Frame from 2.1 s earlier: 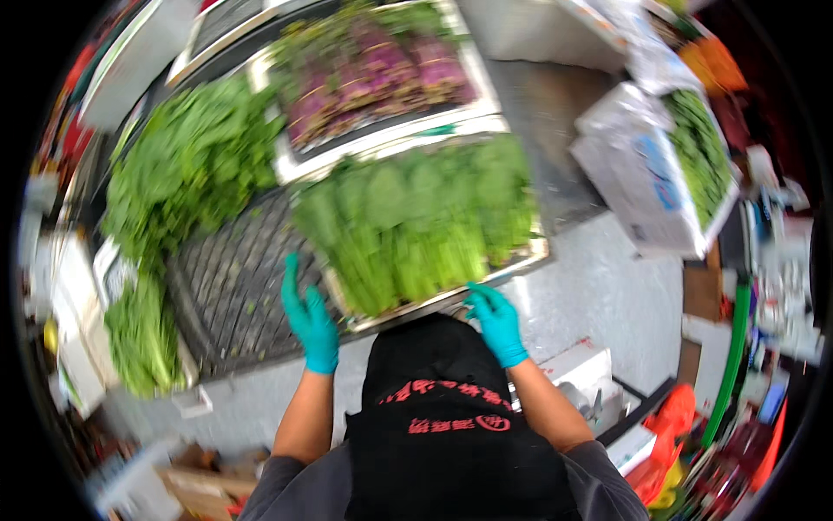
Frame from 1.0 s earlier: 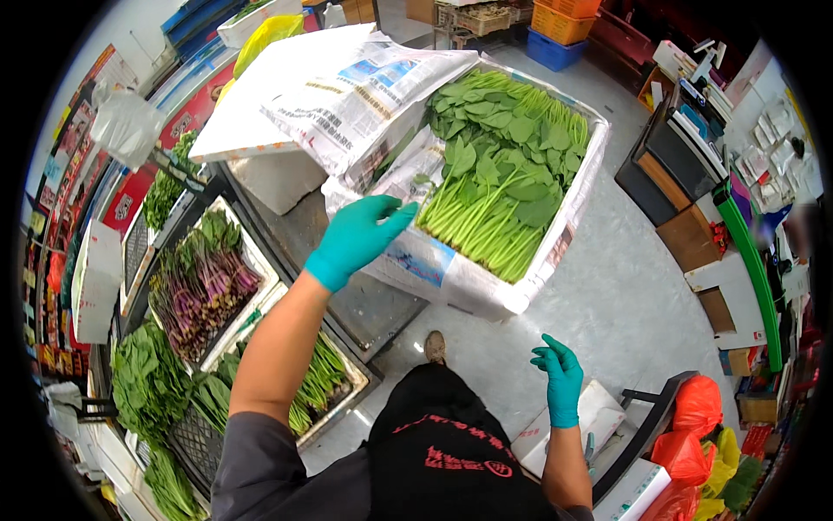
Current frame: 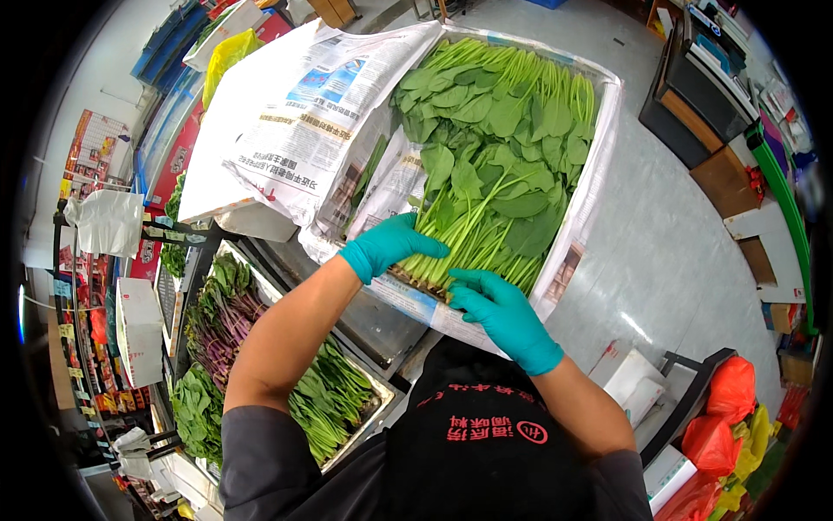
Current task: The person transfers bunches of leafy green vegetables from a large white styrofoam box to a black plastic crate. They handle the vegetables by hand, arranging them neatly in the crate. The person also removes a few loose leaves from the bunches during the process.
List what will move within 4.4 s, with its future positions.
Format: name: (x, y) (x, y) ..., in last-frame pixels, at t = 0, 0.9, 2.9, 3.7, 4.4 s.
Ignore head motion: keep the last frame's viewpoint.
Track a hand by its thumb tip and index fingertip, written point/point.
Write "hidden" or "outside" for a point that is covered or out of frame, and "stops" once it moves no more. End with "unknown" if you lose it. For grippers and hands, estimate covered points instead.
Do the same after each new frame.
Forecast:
bunch of leafy greens: (452, 219) (446, 216) (352, 249) (353, 251) (414, 410)
left hand: (446, 250)/(445, 234) (446, 251)/(449, 244) (377, 303)/(367, 276) (385, 302)/(370, 270) (423, 413)/(438, 401)
right hand: (458, 294)/(454, 275) (451, 285)/(438, 276) (435, 239)/(462, 229) (396, 247)/(399, 238) (428, 404)/(421, 387)

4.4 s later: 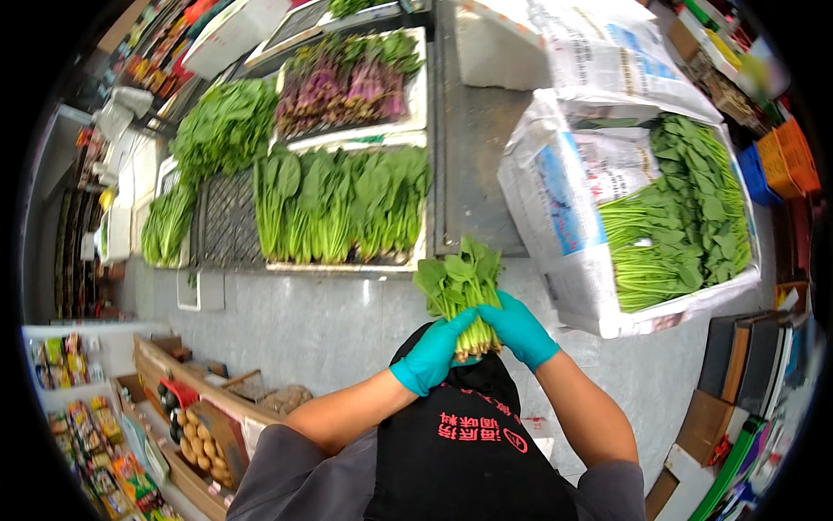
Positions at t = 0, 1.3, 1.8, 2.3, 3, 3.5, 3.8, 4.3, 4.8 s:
bunch of leafy greens: (466, 297) (321, 207) stops
thin leaf scrap with stem: hidden hidden hidden hidden (355, 289) (339, 265) (307, 263) (312, 277) (288, 300)
small green leaf scrap: hidden hidden hidden hidden hidden (277, 223) (265, 263) (299, 305) (285, 289)
left hand: (469, 308)/(482, 312) (310, 245)/(297, 224) (265, 238)/(256, 222) (315, 179)/(315, 152) (247, 164)/(243, 151) (282, 220)/(275, 217) (259, 264)/(262, 254) (293, 305)/(301, 302) (280, 291)/(288, 288)
right hand: (478, 305)/(477, 286) (332, 242)/(349, 217) (329, 239)/(341, 225) (313, 228)/(317, 220) (354, 293)/(353, 295) (342, 268)/(340, 269) (309, 265)/(312, 265) (299, 258)/(306, 257) (284, 307)/(285, 294)

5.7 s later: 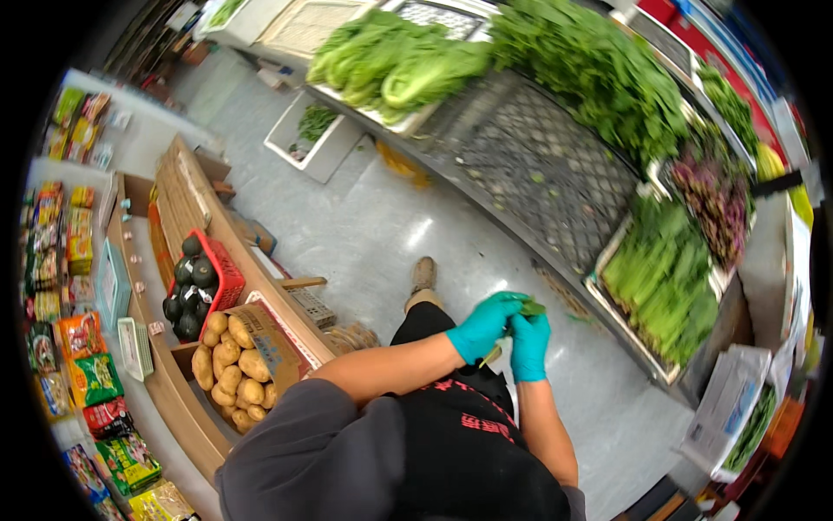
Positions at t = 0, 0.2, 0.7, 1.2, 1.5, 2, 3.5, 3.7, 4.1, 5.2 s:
thin leaf scrap with stem: (527, 311) (471, 266) hidden hidden hidden hidden hidden hidden hidden hidden
small green leaf scrap: (534, 307) (480, 260) hidden hidden hidden hidden hidden hidden hidden hidden
left hand: (518, 302)/(527, 296) (454, 257)/(466, 251) (263, 269)/(272, 271) (325, 170)/(341, 182) (469, 171)/(479, 184) (673, 328)/(661, 327) (716, 455)/(731, 432) (715, 461)/(731, 433) (715, 457)/(731, 435) (735, 460)/(729, 456)
right hand: (513, 312)/(515, 303) (463, 267)/(463, 261) (284, 96)/(293, 98) (484, 278)/(490, 284) (500, 358)/(491, 362) (505, 433)/(498, 430) (623, 483)/(620, 478) (628, 480)/(623, 476) (657, 493)/(660, 486) (725, 469)/(720, 458)

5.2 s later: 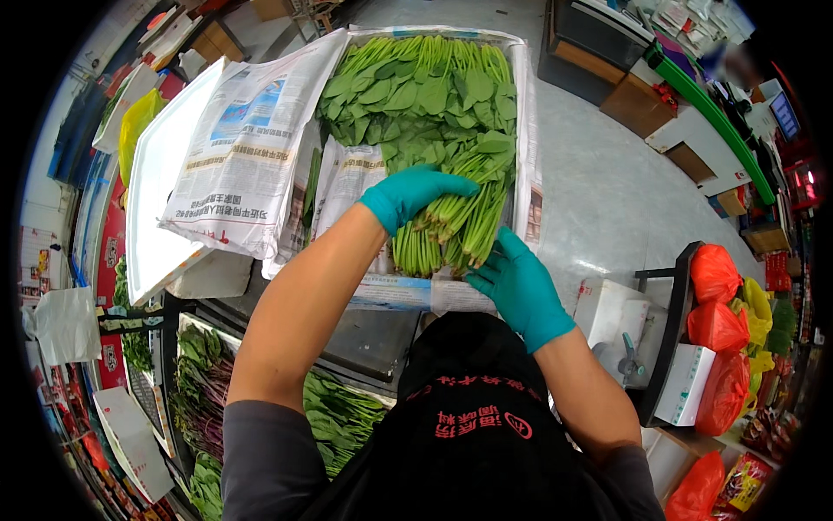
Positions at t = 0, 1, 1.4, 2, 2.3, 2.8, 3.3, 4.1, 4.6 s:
bunch of leafy greens: (479, 195) (478, 200) (483, 197) (471, 199) (479, 197) (493, 181) (446, 190) (396, 279) (398, 251)
single long-stemmed green leaf: hidden hidden hidden hidden hidden (437, 158) (432, 409) (466, 435) (357, 294)
left hand: (474, 188)/(472, 184) (481, 191)/(479, 188) (462, 169)/(459, 166) (435, 206)/(442, 197) (458, 225)/(450, 206) (447, 267)/(405, 205) (456, 321)/(432, 288) (468, 404)/(445, 377) (385, 368)/(350, 368)
right hand: (501, 229)/(482, 232) (506, 192)/(475, 195) (514, 186)/(476, 185) (503, 178)/(470, 182) (488, 202)/(473, 198) (530, 228)/(485, 206) (490, 208)/(441, 204) (451, 278)/(394, 292) (474, 258)/(414, 264)

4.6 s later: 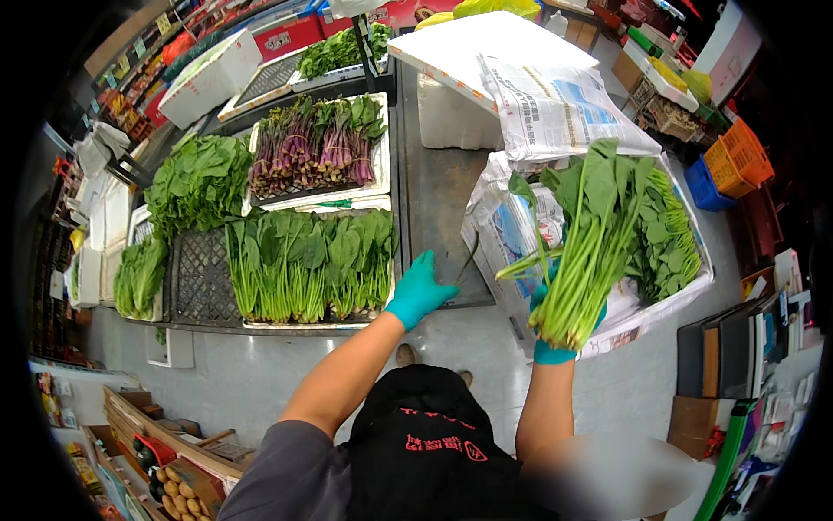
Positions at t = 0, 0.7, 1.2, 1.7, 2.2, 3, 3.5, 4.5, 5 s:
bunch of leafy greens: (588, 245) (352, 238) (295, 227) (333, 229) (389, 246) (379, 210) (362, 257) (364, 248) (364, 248)
left hand: (453, 283)/(434, 255) (345, 255)/(380, 243) (294, 241)/(340, 219) (334, 254)/(354, 240) (401, 265)/(411, 249) (388, 248)/(386, 229) (358, 287)/(341, 272) (354, 311)/(323, 290) (355, 294)/(349, 268)
right hand: (606, 297)/(587, 258) (356, 291)/(379, 233) (324, 296)/(326, 236) (346, 272)/(374, 236) (395, 285)/(427, 257) (392, 265)/(417, 234) (374, 291)/(394, 269) (370, 257)/(395, 242) (438, 268)/(449, 242)

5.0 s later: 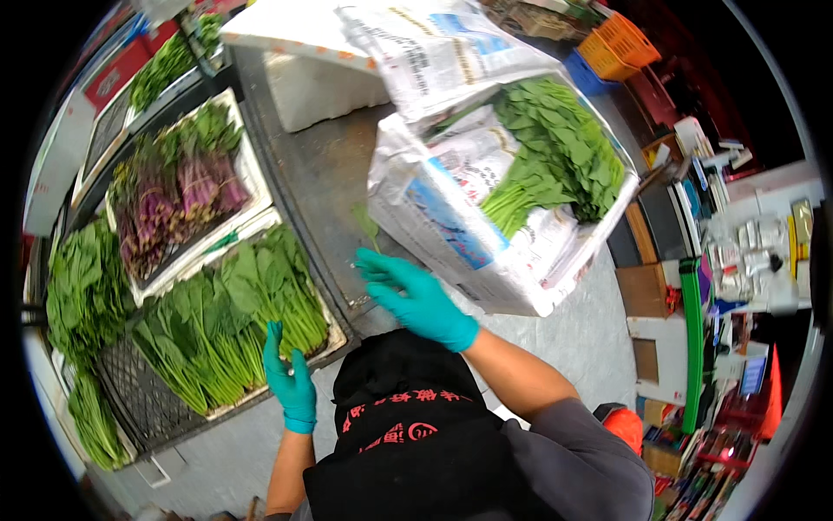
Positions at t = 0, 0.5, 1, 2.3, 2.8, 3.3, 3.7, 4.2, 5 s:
bunch of leafy greens: (523, 193) (523, 193) (511, 196) (520, 193) (346, 275) (274, 338) (266, 391) (273, 394) (228, 377)
left hand: (295, 351)/(273, 327) (509, 196)/(482, 193) (498, 210)/(455, 212) (502, 262)/(481, 248) (390, 348)/(355, 315) (271, 398)/(276, 366) (244, 407)/(276, 339) (257, 411)/(299, 339) (221, 379)/(226, 329)
right hand: (374, 291)/(369, 252) (551, 251)/(545, 233) (561, 263)/(552, 239) (524, 287)/(502, 255) (374, 333)/(358, 303) (320, 380)/(299, 367) (332, 406)/(330, 387) (336, 419)/(337, 404) (388, 378)/(380, 370)

